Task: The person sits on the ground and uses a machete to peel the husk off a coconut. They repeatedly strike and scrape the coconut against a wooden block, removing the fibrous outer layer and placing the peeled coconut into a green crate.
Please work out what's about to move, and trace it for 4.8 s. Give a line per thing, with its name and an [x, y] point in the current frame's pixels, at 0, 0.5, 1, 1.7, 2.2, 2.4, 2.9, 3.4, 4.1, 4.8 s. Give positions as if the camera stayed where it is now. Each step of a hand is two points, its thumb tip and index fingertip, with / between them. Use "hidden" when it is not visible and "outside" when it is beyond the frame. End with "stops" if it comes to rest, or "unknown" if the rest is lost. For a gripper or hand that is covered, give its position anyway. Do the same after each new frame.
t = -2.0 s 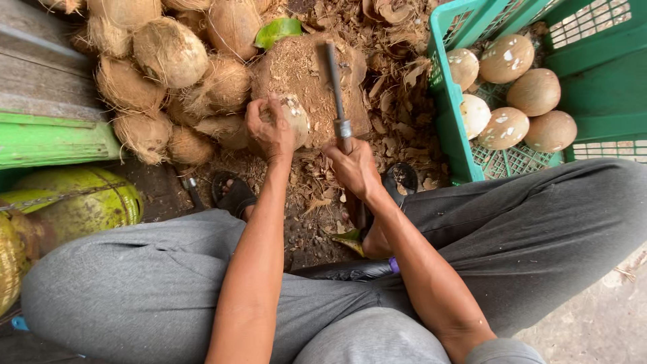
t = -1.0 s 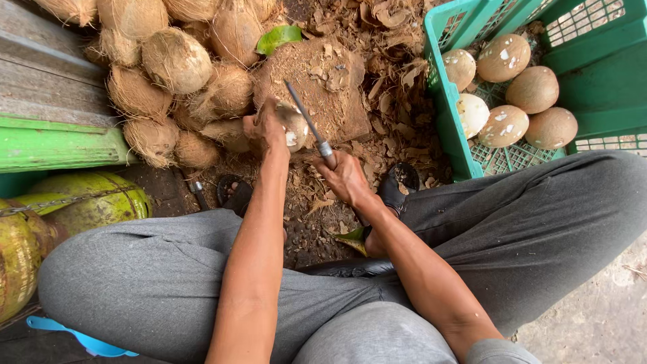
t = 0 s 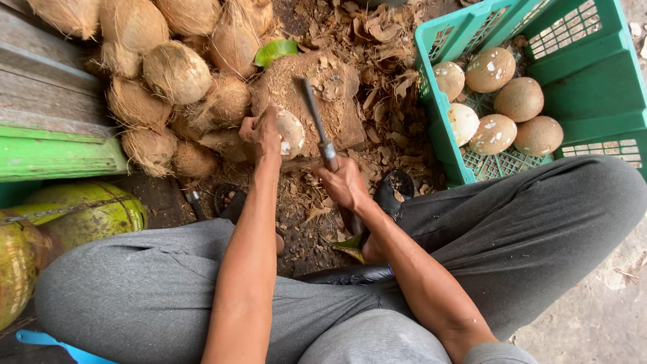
machete with wooden handle: [328, 151] [336, 137] [326, 150] [334, 137] [334, 142] [347, 131] [327, 152] [344, 136] [333, 148] [325, 163]
smooth coconut with white spots: [282, 133] [288, 127] [284, 129] [285, 130] [288, 127] [287, 125] [280, 134] [287, 139] [295, 128] [285, 139]
left hand: [275, 104]/[267, 123] [276, 100]/[268, 116] [276, 103]/[266, 117] [271, 103]/[269, 118] [269, 102]/[266, 121] [272, 99]/[268, 116] [293, 116]/[257, 104] [276, 112]/[272, 116] [281, 102]/[279, 117] [273, 116]/[261, 123]
right hand: [317, 168]/[332, 179] [328, 162]/[331, 168] [313, 167]/[323, 180] [322, 161]/[327, 166] [323, 168]/[327, 176] [323, 152]/[330, 163] [317, 167]/[318, 172] [331, 150]/[338, 163] [325, 160]/[337, 173] [319, 177]/[332, 183]

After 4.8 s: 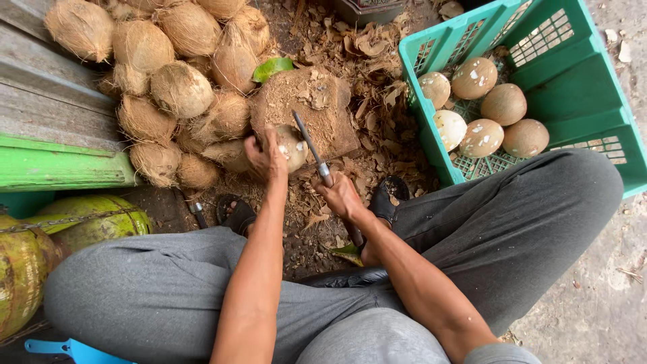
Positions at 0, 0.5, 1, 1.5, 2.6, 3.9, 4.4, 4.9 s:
machete with wooden handle: [323, 170] [332, 155] [345, 145] [330, 148] [328, 158] [332, 152] [332, 148] [339, 144]
smooth coconut with white spots: [285, 149] [279, 135] [283, 132] [288, 139] stops
left hand: [273, 127]/[262, 134] [302, 142]/[269, 111] [304, 139]/[278, 116] [268, 118]/[274, 131] [274, 119]/[282, 132] [280, 122]/[285, 137] [278, 123]/[282, 140] [273, 125]/[283, 132]
right hand: [318, 183]/[331, 189] [324, 170]/[331, 176] [335, 158]/[348, 168] [322, 161]/[332, 170] [323, 164]/[332, 174] [322, 160]/[331, 173] [319, 162]/[327, 175] [325, 159]/[339, 173]

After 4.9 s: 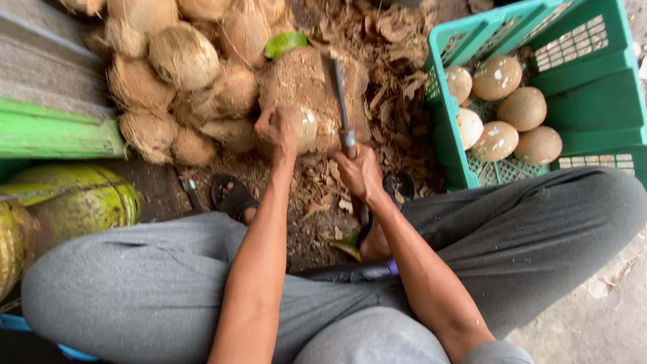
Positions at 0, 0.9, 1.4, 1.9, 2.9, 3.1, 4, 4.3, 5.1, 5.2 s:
machete with wooden handle: [348, 138] [346, 139] [343, 140] [343, 132] [336, 153] [333, 149] [334, 142] [338, 144] [331, 149] [327, 154]
left hand: [277, 110]/[286, 118] [275, 110]/[284, 120] [271, 110]/[275, 118] [269, 108]/[274, 123] [273, 102]/[278, 116] [274, 102]/[279, 117] [284, 100]/[286, 110] [279, 99]/[284, 115] [277, 101]/[278, 107] [276, 101]/[277, 107]
right hand: [332, 153]/[345, 168] [332, 157]/[335, 168] [330, 158]/[339, 169] [331, 153]/[341, 166] [327, 162]/[335, 174] [329, 157]/[335, 168] [330, 162]/[343, 172] [330, 159]/[341, 171] [327, 165]/[335, 175] [324, 165]/[330, 176]

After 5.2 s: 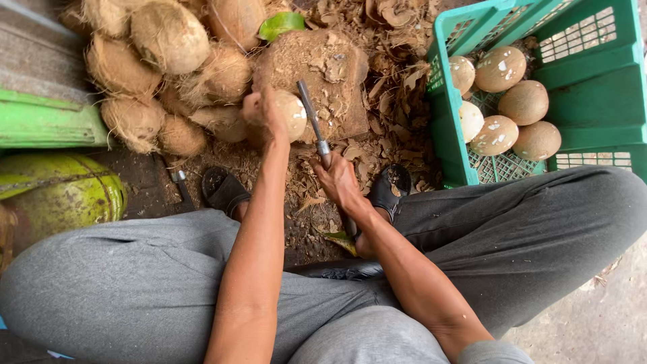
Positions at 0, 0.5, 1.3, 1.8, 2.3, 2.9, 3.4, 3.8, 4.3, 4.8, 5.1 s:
machete with wooden handle: [322, 148] [343, 128] [326, 145] [330, 146] [336, 130] [344, 128] [328, 141] [325, 137] [326, 143] [332, 138] [335, 139]
smooth coconut with white spots: [283, 115] [289, 109] [289, 113] [290, 117] [292, 108] [296, 107] [288, 118] [287, 105] [288, 108] [286, 106] [281, 113]
right hand: [319, 160]/[325, 171] [328, 148]/[335, 162] [316, 152]/[325, 166] [324, 157]/[329, 167] [322, 149]/[334, 164] [326, 142]/[338, 158] [316, 157]/[323, 172] [322, 147]/[329, 159] [314, 150]/[323, 163] [314, 149]/[323, 160] [324, 155]/[330, 165]

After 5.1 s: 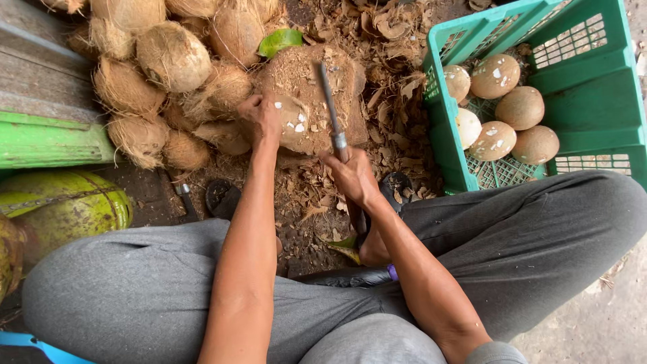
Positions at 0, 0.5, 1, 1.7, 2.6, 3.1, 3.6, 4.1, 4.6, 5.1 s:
machete with wooden handle: [339, 141] [335, 135] [331, 143] [342, 139] [324, 130] [339, 89] [284, 124] [302, 119] [353, 90] [371, 107]
smooth coconut with white spots: [286, 117] [289, 114] [291, 122] [369, 80] [496, 100] stops
pale fibrous coconut: [173, 57] [173, 57] [173, 57] [173, 57] [173, 57] [173, 57] [145, 34] [171, 18] [274, 84] [292, 100]
piece of coconut husk: hidden hidden hidden [317, 94] [356, 59] [369, 47] [395, 78] stops
left hand: [267, 87]/[271, 106] [274, 94]/[276, 109] [294, 98]/[272, 109] [379, 57]/[382, 53] [300, 38]/[287, 26] [125, 155]/[117, 168] [196, 42]/[117, 44] [212, 27]/[134, 20] [287, 91]/[236, 34] [277, 68]/[277, 77]
right hand: [328, 156]/[334, 166] [323, 154]/[333, 168] [322, 157]/[334, 171] [326, 148]/[333, 160] [313, 149]/[326, 159] [316, 103]/[321, 117] [278, 136]/[290, 144] [293, 131]/[308, 140] [337, 110]/[343, 112] [352, 125]/[358, 134]

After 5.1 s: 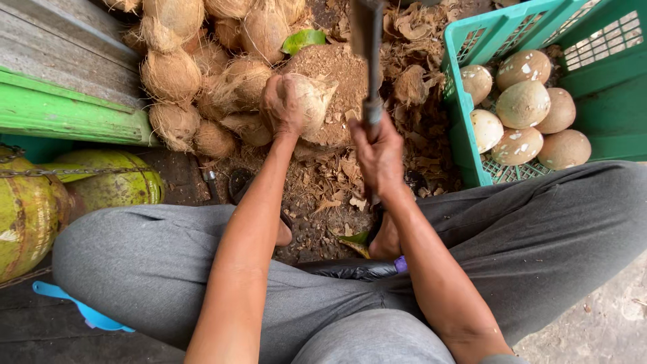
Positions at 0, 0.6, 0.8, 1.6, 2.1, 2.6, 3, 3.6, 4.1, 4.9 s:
machete with wooden handle: [372, 109] [353, 134] [413, 104] [339, 142] [332, 139] [360, 99] [348, 111] [346, 101] stops
pale fibrous coconut: [299, 105] [305, 111] [307, 105] [288, 120] [284, 114] [284, 119] [283, 118] [274, 105] [299, 101] [308, 89]
left hand: [287, 76]/[289, 86] [300, 81]/[293, 80] [302, 85]/[295, 87] [287, 102]/[273, 93] [284, 97]/[275, 92] [268, 98]/[265, 101] [274, 94]/[263, 89] [291, 101]/[259, 74] [320, 103]/[299, 68] [322, 80]/[294, 61]
right hand: [353, 126]/[359, 135] [342, 142]/[349, 155] [367, 122]/[366, 141] [330, 157]/[341, 168] [325, 151]/[331, 162] [357, 119]/[364, 120] [320, 123]/[311, 91] [301, 123]/[314, 123] [318, 126]/[326, 142] [307, 189]/[317, 195]

